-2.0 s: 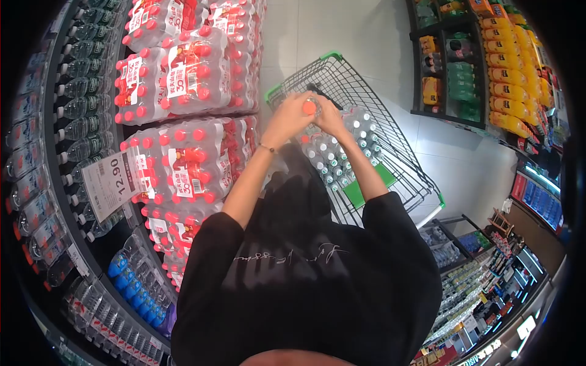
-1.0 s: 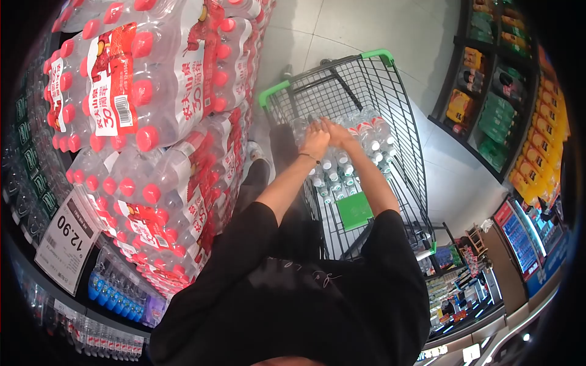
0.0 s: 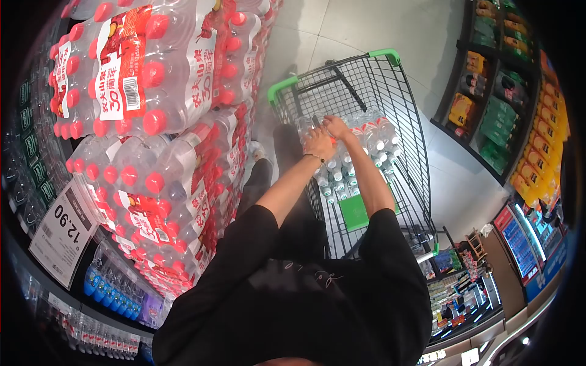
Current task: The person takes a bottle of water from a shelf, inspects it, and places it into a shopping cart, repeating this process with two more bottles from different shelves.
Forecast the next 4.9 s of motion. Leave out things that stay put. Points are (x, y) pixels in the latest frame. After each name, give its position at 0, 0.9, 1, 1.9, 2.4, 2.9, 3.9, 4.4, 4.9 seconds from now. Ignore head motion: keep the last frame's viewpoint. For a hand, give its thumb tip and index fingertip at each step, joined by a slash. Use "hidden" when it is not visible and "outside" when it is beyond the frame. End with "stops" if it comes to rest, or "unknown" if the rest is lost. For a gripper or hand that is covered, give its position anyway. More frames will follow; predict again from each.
clear water bottle with orange cap: (326, 134) (326, 133) (325, 136) (323, 173) (323, 173) hidden hidden hidden hidden
left hand: (334, 146)/(321, 126) (327, 168)/(321, 152) (329, 176)/(324, 162) (238, 312)/(229, 301) (238, 305)/(231, 299) (234, 311)/(228, 307) (238, 317)/(231, 311) (224, 314)/(226, 309) (232, 272)/(230, 267)
right hand: (322, 123)/(323, 118) (324, 126)/(330, 122) (324, 131)/(331, 125) (293, 200)/(303, 185) (294, 214)/(305, 202) (248, 203)/(251, 194) (260, 164)/(266, 158) (268, 163)/(273, 159) (268, 193)/(273, 188)

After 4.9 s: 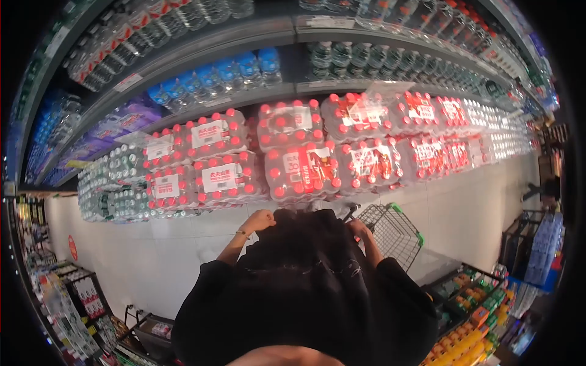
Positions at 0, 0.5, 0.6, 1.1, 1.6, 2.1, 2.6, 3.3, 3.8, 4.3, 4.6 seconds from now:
left hand: (276, 224)/(272, 222) (259, 208)/(255, 208) (254, 208)/(250, 208) (282, 231)/(281, 229) (259, 225)/(261, 219) (269, 251)/(273, 249) (271, 258)/(279, 251) (260, 259)/(268, 250) (258, 267)/(267, 256) (257, 273)/(266, 262) (256, 271)/(265, 260)
right hand: (344, 226)/(343, 228) (325, 225)/(328, 226) (324, 224)/(327, 226) (329, 226)/(334, 225) (365, 164)/(365, 155) (290, 227)/(285, 224) (278, 232)/(281, 226) (267, 238)/(275, 227) (260, 235)/(270, 229) (253, 233)/(252, 232) (264, 245)/(266, 241)

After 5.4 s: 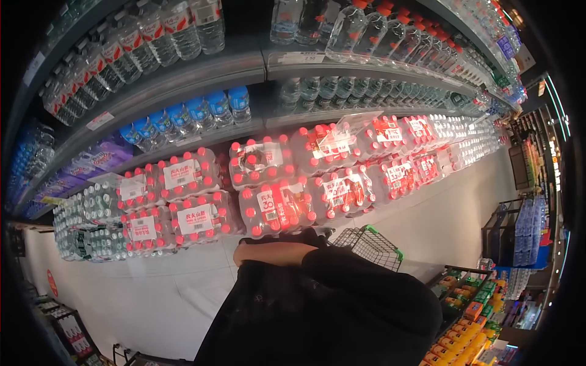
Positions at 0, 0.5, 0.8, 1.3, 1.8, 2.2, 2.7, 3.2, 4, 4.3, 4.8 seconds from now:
clear water bottle with orange cap: (346, 30) (346, 30) (346, 30) (347, 26) (346, 27) (353, 65) (373, 209) (378, 272) (389, 271) (371, 282) (371, 273)
left hand: (232, 275)/(241, 272) (225, 268)/(228, 268) (257, 148)/(262, 136) (362, 35)/(330, 11) (370, 38)/(341, 15) (382, 97)/(350, 46) (366, 230)/(372, 190) (387, 266)/(400, 241) (402, 264)/(411, 248) (387, 276)/(392, 266) (390, 262)/(394, 256)
right hand: (244, 266)/(242, 262) (262, 259)/(251, 247) (368, 103)/(362, 93) (359, 52)/(368, 43) (348, 52)/(365, 43) (350, 102)/(391, 83) (334, 245)/(386, 215) (365, 300)/(381, 256) (385, 297)/(381, 256) (371, 302)/(361, 268) (371, 289)/(365, 260)

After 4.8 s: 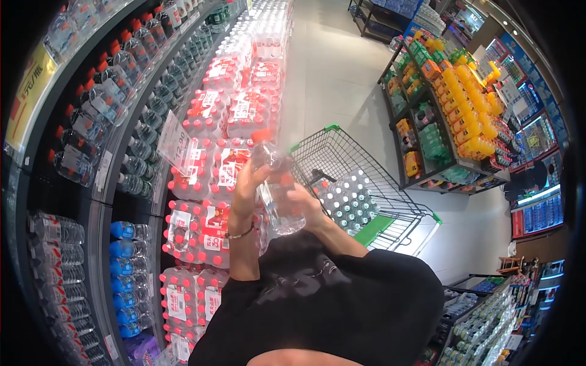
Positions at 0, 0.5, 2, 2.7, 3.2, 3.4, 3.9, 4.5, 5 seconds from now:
clear water bottle with orange cap: (277, 185) (304, 165) (336, 154) (329, 182) stops
left hand: (265, 165)/(275, 153) (297, 148)/(302, 141) (339, 156)/(340, 146) (332, 181)/(330, 171) (332, 182)/(330, 172) (329, 180)/(328, 172) (323, 183)/(322, 176) (286, 231)/(284, 228) (282, 234)/(280, 231)
right hand: (291, 191)/(267, 184) (317, 173)/(292, 168) (334, 159)/(337, 148) (332, 185)/(327, 176) (331, 181)/(326, 173) (336, 180)/(330, 173) (339, 173)/(339, 169) (323, 208)/(324, 203) (324, 212)/(326, 210)

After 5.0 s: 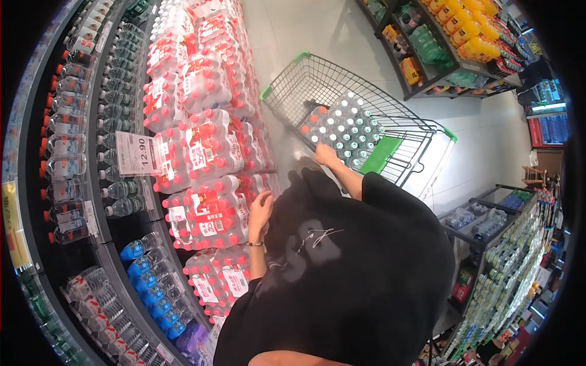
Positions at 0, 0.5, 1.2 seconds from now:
left hand: (271, 197)/(270, 192) (268, 160)/(268, 158) (265, 142)/(264, 143)
right hand: (317, 153)/(320, 149) (297, 127)/(298, 128) (291, 131)/(294, 132)

